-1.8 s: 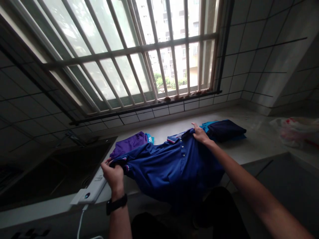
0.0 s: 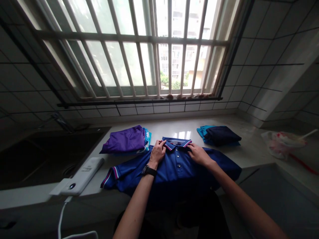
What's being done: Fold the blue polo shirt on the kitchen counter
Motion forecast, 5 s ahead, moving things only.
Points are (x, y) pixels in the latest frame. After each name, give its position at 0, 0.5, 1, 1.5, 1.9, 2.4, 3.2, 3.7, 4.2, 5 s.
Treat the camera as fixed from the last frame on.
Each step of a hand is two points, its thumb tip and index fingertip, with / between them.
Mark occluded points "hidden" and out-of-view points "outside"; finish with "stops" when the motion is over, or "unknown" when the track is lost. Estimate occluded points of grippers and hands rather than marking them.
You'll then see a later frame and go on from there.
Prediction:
blue polo shirt with striped trim: (175, 173) (177, 172) (177, 171) (177, 173) (177, 173) (172, 175) (173, 172) (168, 169) (176, 169) (180, 168)
left hand: (163, 147)/(166, 141) (169, 149)/(170, 148) (168, 149)/(169, 150) (170, 151)/(172, 148) (170, 150)/(171, 148) (169, 150)/(171, 148) (167, 144)/(169, 141) (124, 168)/(119, 169) unknown
right hand: (189, 151)/(186, 146) (183, 148)/(181, 143) (188, 149)/(182, 145) (205, 147)/(201, 140) (228, 156)/(229, 159) (190, 151)/(185, 150) (187, 147)/(185, 140) (185, 153)/(181, 147) (185, 153)/(182, 148) (186, 148)/(182, 152)

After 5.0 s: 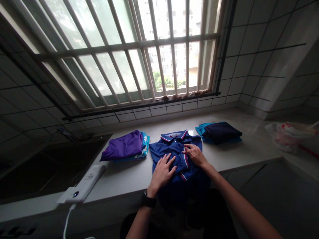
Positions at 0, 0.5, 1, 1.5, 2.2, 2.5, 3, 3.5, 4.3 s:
blue polo shirt with striped trim: (179, 169) (180, 169) (180, 169) (174, 151) (180, 166) (179, 165) (178, 165) (178, 165) (182, 159)
left hand: (176, 167)/(176, 156) (156, 155)/(152, 153) (163, 143)/(162, 139) (152, 119)/(148, 114) (157, 162)/(167, 156) (150, 162)/(156, 161) (156, 162)/(163, 157) (147, 174)/(158, 167) (181, 175)/(179, 166)
right hand: (184, 149)/(181, 153) (192, 142)/(197, 136) (180, 144)/(180, 141) (179, 112)/(184, 105) (190, 154)/(186, 152) (200, 154)/(195, 151) (194, 154)/(189, 150) (209, 169)/(201, 156) (195, 146)/(187, 143)

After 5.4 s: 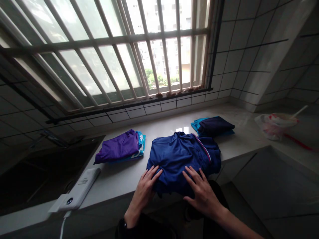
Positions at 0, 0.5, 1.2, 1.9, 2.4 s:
blue polo shirt with striped trim: (180, 159) (181, 161) (184, 155) (180, 150) (174, 158)
left hand: (152, 185)/(162, 171) (144, 182)/(152, 175) (156, 144)/(155, 144) (162, 153)/(162, 148) (160, 184)/(168, 173)
right hand: (190, 188)/(182, 171) (208, 172)/(197, 169) (191, 174)/(182, 167) (184, 165)/(183, 153) (191, 178)/(177, 164)

